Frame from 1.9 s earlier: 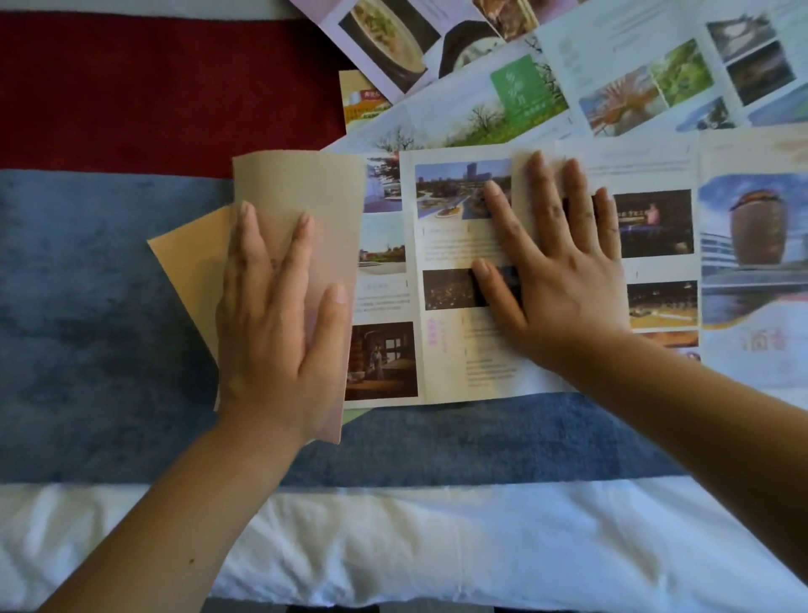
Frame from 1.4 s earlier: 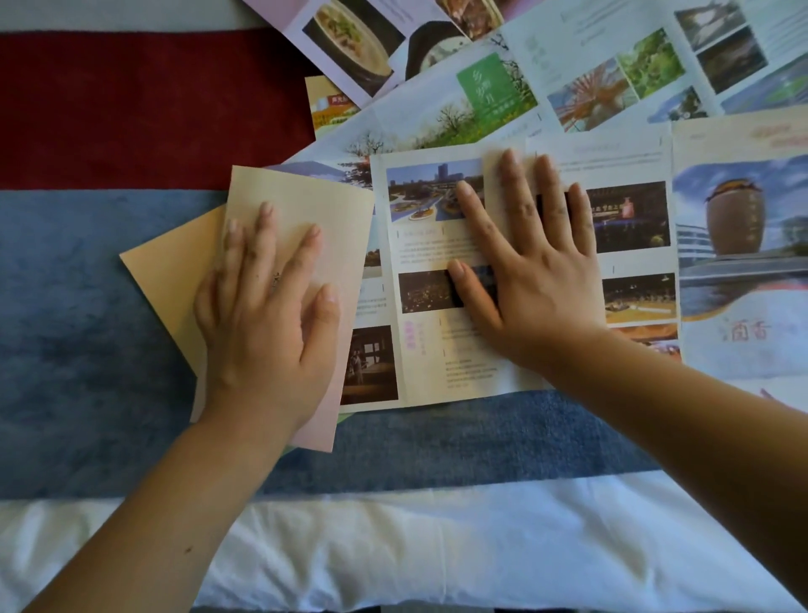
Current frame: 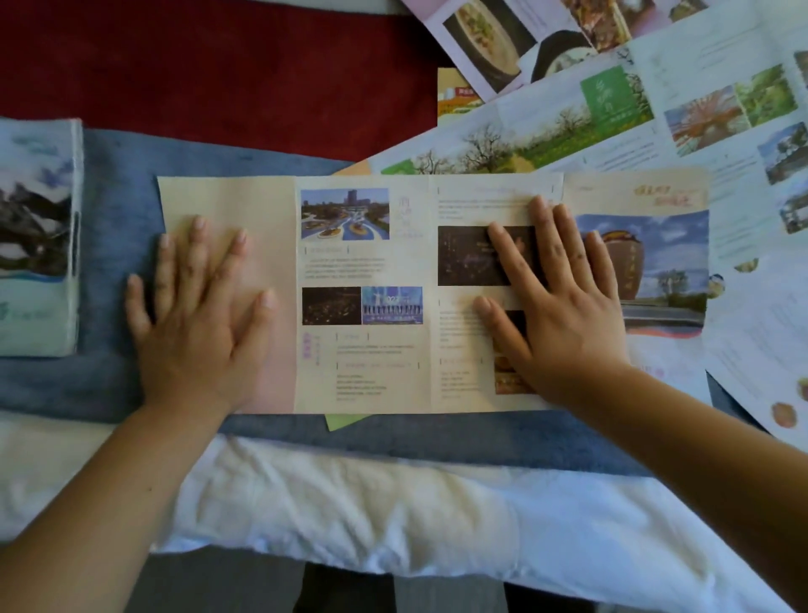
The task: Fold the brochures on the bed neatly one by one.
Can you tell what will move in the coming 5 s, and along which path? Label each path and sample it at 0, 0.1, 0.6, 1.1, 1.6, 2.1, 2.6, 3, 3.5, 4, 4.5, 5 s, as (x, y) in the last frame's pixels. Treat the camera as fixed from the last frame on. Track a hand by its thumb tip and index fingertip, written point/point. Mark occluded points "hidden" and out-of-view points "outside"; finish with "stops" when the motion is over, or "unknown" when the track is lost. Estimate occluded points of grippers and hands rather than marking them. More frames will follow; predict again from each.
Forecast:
beige brochure with brown jar cover: (432, 293) (432, 294) (436, 295) (471, 293) (484, 293) (504, 288) (534, 281) (554, 285) (541, 282) (394, 285) (369, 287) (327, 287)
left hand: (260, 296)/(233, 233) (265, 296)/(235, 232) (297, 284)/(261, 222) (379, 285)/(339, 215) (395, 281)/(349, 215) (436, 280)/(395, 209) (481, 265)/(443, 198) (531, 299)/(495, 225) (523, 297)/(488, 223) (379, 302)/(334, 233) (372, 297)/(303, 224) (309, 297)/(309, 247)
right hand: (485, 295)/(506, 220) (483, 294)/(505, 222) (484, 294)/(506, 221) (483, 294)/(503, 221) (594, 289)/(616, 222) (590, 286)/(608, 220) (589, 283)/(609, 216) (591, 281)/(616, 216) (576, 282)/(600, 221) (461, 288)/(490, 215) (407, 287)/(433, 222) (331, 290)/(344, 220)

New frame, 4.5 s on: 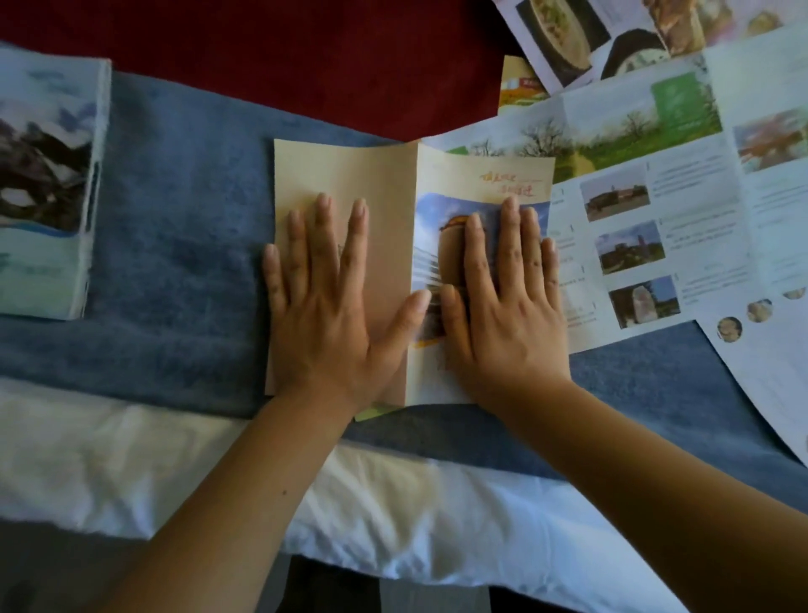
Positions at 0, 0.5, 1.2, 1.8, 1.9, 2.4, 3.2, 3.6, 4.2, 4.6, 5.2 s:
beige brochure with brown jar cover: (413, 276) (390, 270) (270, 241) (253, 244) (252, 244) (207, 185) (110, 171) (136, 191) (110, 191) (60, 201) (60, 201)
green brochure with blossom cover: (694, 196) (694, 196) (694, 196) (694, 196) (694, 196) (694, 196) (694, 196) (694, 196) (694, 196) (694, 196) (746, 218)
left hand: (419, 287)/(351, 201) (355, 280)/(354, 227) (139, 270)/(72, 168) (232, 369)/(151, 293) (247, 365)/(152, 293) (152, 333)/(103, 252) (17, 271)/(0, 222) (71, 284)/(12, 203) (94, 284)/(26, 193) (255, 305)/(233, 206) (542, 267)/(476, 187)
right hand: (453, 280)/(485, 214) (375, 275)/(394, 202) (212, 273)/(226, 187) (201, 269)/(192, 200) (201, 269)/(193, 203) (140, 245)/(119, 163) outside (60, 221)/(26, 122) (27, 211)/(1, 111) (309, 189)/(307, 105) (603, 250)/(641, 173)

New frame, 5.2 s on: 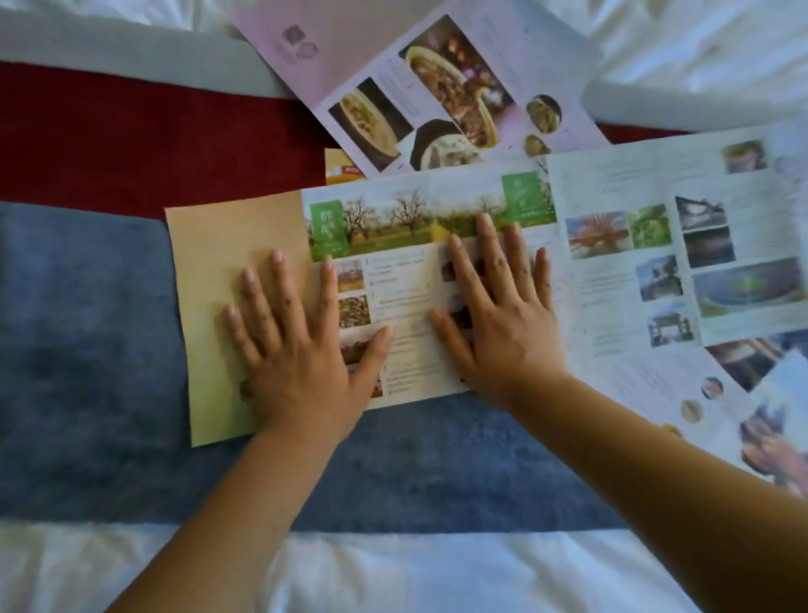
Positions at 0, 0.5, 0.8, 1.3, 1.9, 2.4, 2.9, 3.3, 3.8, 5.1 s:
green brochure with blossom cover: (555, 265) (455, 294) (403, 284) (388, 288) (392, 285) (434, 284) (473, 287) (496, 289) (490, 287) (299, 319)
left hand: (384, 329)/(319, 262) (244, 335)/(190, 259) (181, 339)/(121, 262) (105, 313)/(57, 243) (161, 305)/(128, 231) (218, 302)/(162, 226) (306, 301)/(263, 218) (369, 308)/(338, 233) (381, 306)/(342, 237) (154, 355)/(78, 270)
right hand: (435, 308)/(462, 236) (305, 323)/(341, 255) (253, 325)/(269, 246) (299, 311)/(314, 235) (296, 310)/(313, 233) (399, 287)/(415, 220) (406, 291)/(421, 227) (418, 289)/(423, 231) (546, 306)/(569, 242) (319, 351)/(327, 287)

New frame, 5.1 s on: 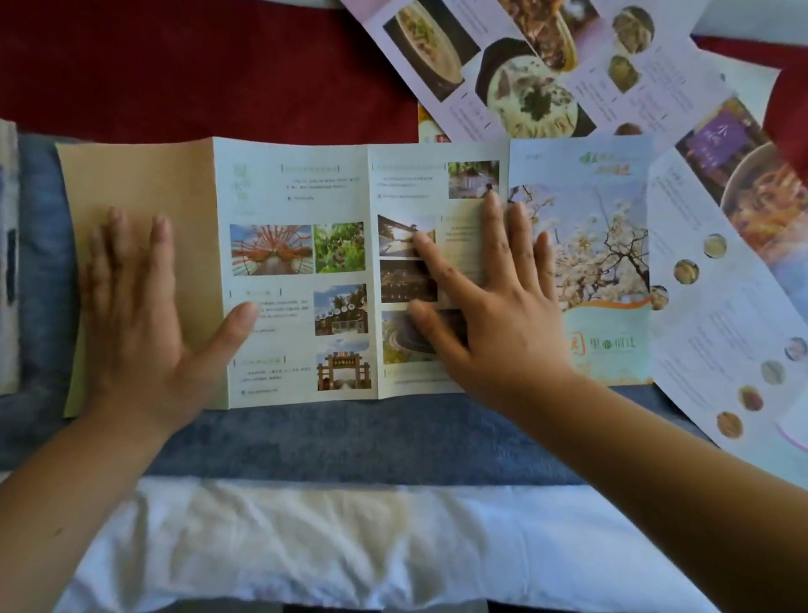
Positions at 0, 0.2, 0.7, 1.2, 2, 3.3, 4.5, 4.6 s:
green brochure with blossom cover: (374, 272) (371, 271) (405, 272) (437, 272) (512, 269) (379, 274) (216, 278) (188, 273)
left hand: (246, 304)/(155, 213) (251, 301)/(167, 216) (312, 283)/(256, 216) (338, 295)/(264, 216) (514, 315)/(454, 204) (379, 300)/(324, 222) (165, 292)/(187, 249) (118, 298)/(145, 256)
right hand: (420, 299)/(425, 229) (409, 303)/(420, 228) (407, 302)/(416, 231) (548, 269)/(562, 202) (548, 267)/(561, 203) (479, 272)/(504, 195) (211, 298)/(229, 211) (173, 302)/(190, 204)

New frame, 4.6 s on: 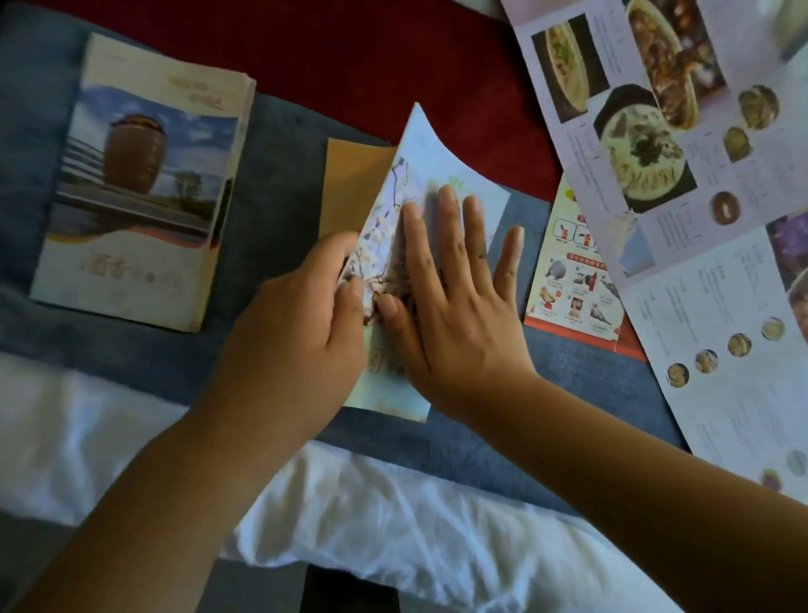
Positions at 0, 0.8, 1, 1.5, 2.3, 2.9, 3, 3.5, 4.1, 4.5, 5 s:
green brochure with blossom cover: (410, 265) (281, 236) (274, 228) (217, 180) (181, 178) (148, 192) stops
purple food brochure: (726, 240) (726, 240) (726, 240) (726, 240) (726, 240) (726, 240) (726, 240) (631, 265) (668, 316) (646, 305) (605, 293)
left hand: (361, 277)/(377, 241) (267, 327)/(228, 246) (317, 342)/(242, 244) (245, 298)/(162, 193) (226, 277)/(125, 176) (283, 287)/(256, 225) (362, 290)/(330, 228) (681, 245)/(682, 164) (738, 337)/(740, 261) (683, 354)/(671, 279) (509, 335)/(504, 265)
right hand: (386, 288)/(419, 201) (260, 256)/(266, 185) (264, 232)/(265, 184) (181, 200)/(172, 138) (145, 190)/(133, 141) (332, 277)/(318, 223) (427, 275)/(415, 213) (681, 339)/(697, 276) outside (740, 350)/(749, 289) (539, 306)/(549, 245)

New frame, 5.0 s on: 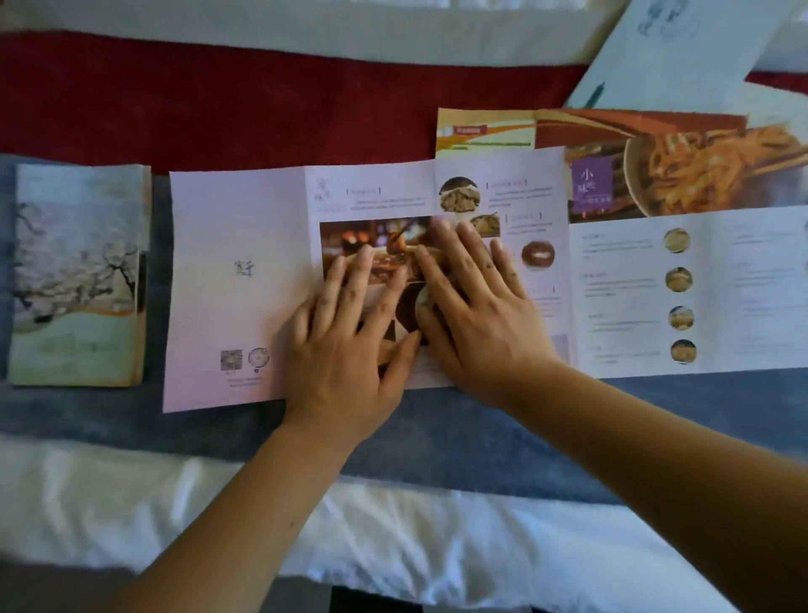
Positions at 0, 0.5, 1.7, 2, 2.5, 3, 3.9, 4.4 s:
purple food brochure: (568, 265) (512, 263) (570, 270) (623, 268) (650, 275) (666, 272) (541, 294) (449, 295)
left hand: (410, 333)/(394, 271) (264, 297)/(222, 234) (397, 286)/(350, 218) (474, 293)/(431, 213) (502, 293)/(457, 214) (554, 280)/(504, 204) (427, 328)/(405, 262) (324, 331)/(279, 263)
right hand: (429, 301)/(431, 243) (376, 306)/(385, 236) (513, 284)/(535, 216) (522, 292)/(538, 220) (589, 282)/(625, 209) (590, 282)/(626, 209) (485, 324)/(497, 252) (454, 335)/(464, 264)

